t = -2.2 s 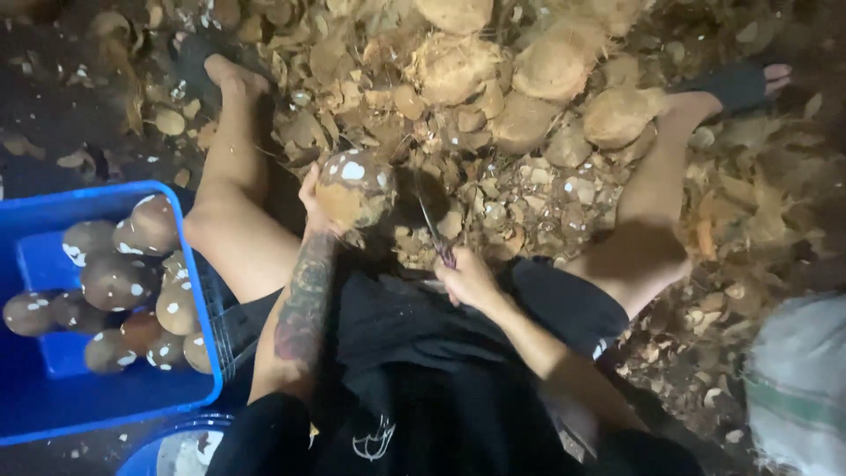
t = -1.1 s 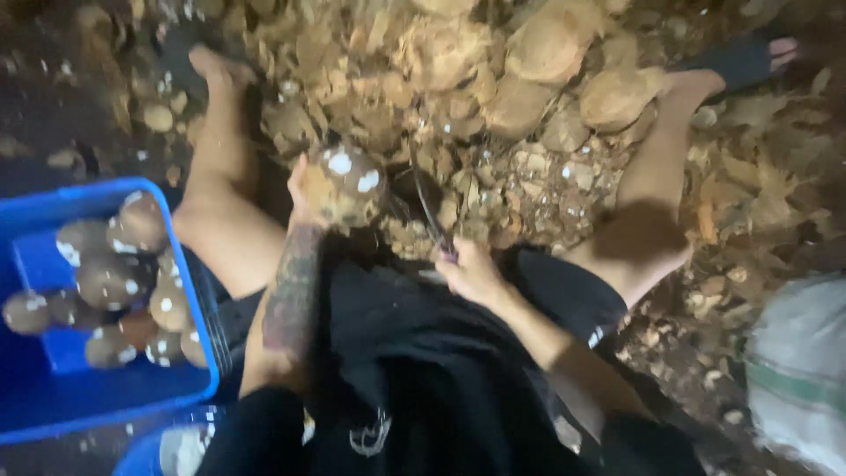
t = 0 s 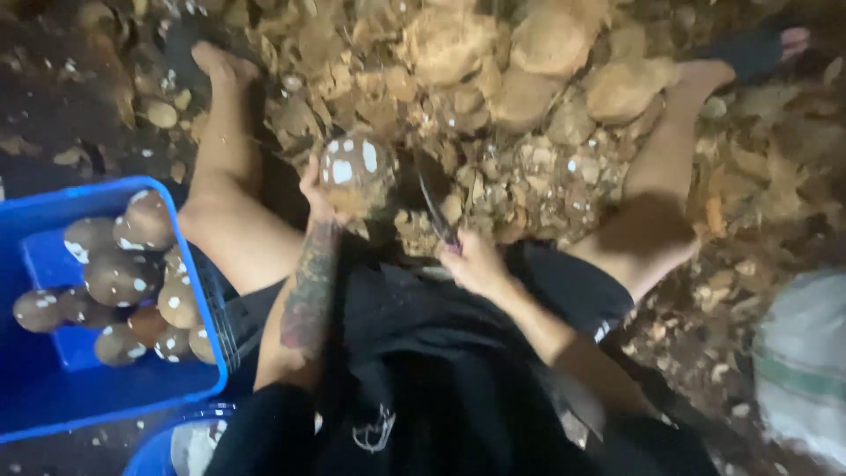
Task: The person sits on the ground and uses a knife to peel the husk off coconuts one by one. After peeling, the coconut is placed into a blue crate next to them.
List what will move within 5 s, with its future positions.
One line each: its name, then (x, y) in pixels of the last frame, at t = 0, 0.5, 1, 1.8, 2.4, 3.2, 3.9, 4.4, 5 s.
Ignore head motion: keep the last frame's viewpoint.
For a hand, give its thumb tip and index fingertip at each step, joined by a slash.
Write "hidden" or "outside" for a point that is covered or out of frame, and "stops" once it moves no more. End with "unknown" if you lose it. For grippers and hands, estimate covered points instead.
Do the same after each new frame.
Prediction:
brown coconut with white patches: (357, 175) (351, 178) (353, 175) (352, 153) (350, 168) (359, 168) (371, 157) (366, 165) (362, 157)
curved knife with purple handle: (435, 212) (441, 225) (443, 231) (426, 200) (409, 216) (423, 220) (519, 272) (551, 176) (538, 183)
left hand: (318, 150)/(351, 142) (314, 146)/(349, 141) (306, 148)/(345, 140) (313, 136)/(347, 121) (316, 145)/(344, 136) (323, 139)/(356, 137) (343, 147)/(349, 127) (332, 131)/(361, 132) (326, 130)/(356, 132)
right hand: (440, 259)/(446, 263) (445, 258)/(454, 268) (438, 260)/(438, 262) (410, 280)/(415, 284) (428, 256)/(434, 252) (436, 269)/(444, 273) (416, 223)/(418, 228) (446, 250)/(454, 262) (440, 239)/(447, 249)

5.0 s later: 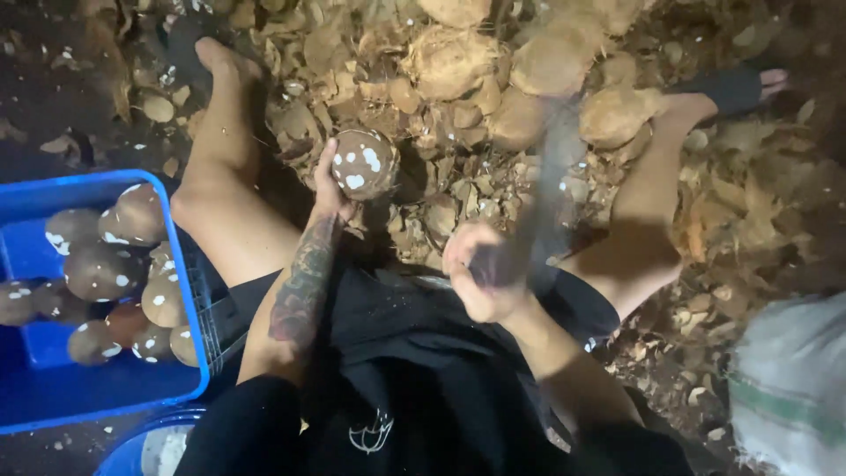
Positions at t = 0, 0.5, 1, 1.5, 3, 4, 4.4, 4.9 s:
brown coconut with white patches: (364, 164) (363, 167) (361, 164) (359, 175) (366, 172) (350, 160) (366, 175) (350, 146)
curved knife with purple handle: (539, 198) (419, 236) (433, 228) (412, 219) (539, 181) (451, 211) (418, 223) (407, 232)
left hand: (331, 135)/(359, 139) (331, 137)/(354, 137) (324, 140)/(351, 139) (335, 150)/(361, 153) (338, 146)/(359, 147) (309, 143)/(348, 124) (335, 146)/(361, 145) (300, 137)/(343, 121)
right hand: (441, 248)/(448, 258) (419, 275)/(430, 287) (428, 257)/(435, 265) (424, 266)/(427, 268) (449, 250)/(454, 264) (445, 258)/(449, 267) (421, 263)/(426, 270) (398, 292)/(406, 300)

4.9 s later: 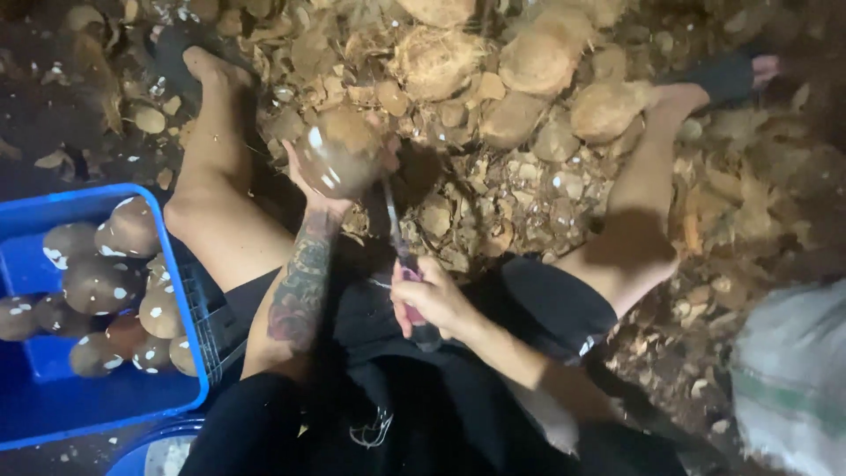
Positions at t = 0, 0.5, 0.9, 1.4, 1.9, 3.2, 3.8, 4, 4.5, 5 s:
brown coconut with white patches: (341, 153) (362, 178) (359, 182) (378, 187) (367, 175) (353, 174) (368, 167) (383, 179) (373, 165) outside
curved knife with purple handle: (398, 238) (426, 238) (491, 190) (430, 216) (512, 331) (509, 171) (464, 204) (587, 217) (461, 213) (268, 177)
left hand: (291, 147)/(334, 129) (339, 151)/(361, 150) (322, 151)/(362, 149) (349, 154)/(368, 160) (334, 155)/(363, 156) (309, 142)/(350, 142) (324, 142)/(365, 134) (351, 153)/(376, 156) (339, 131)/(369, 134) outside
right hand: (392, 298)/(400, 306) (425, 273)/(431, 276) (454, 260)/(454, 255) (411, 242)/(412, 245) (435, 277)/(443, 282) (462, 254)/(468, 260) (438, 274)/(447, 278) (463, 286)/(478, 291) (447, 262)/(450, 267) (313, 298)/(319, 287)

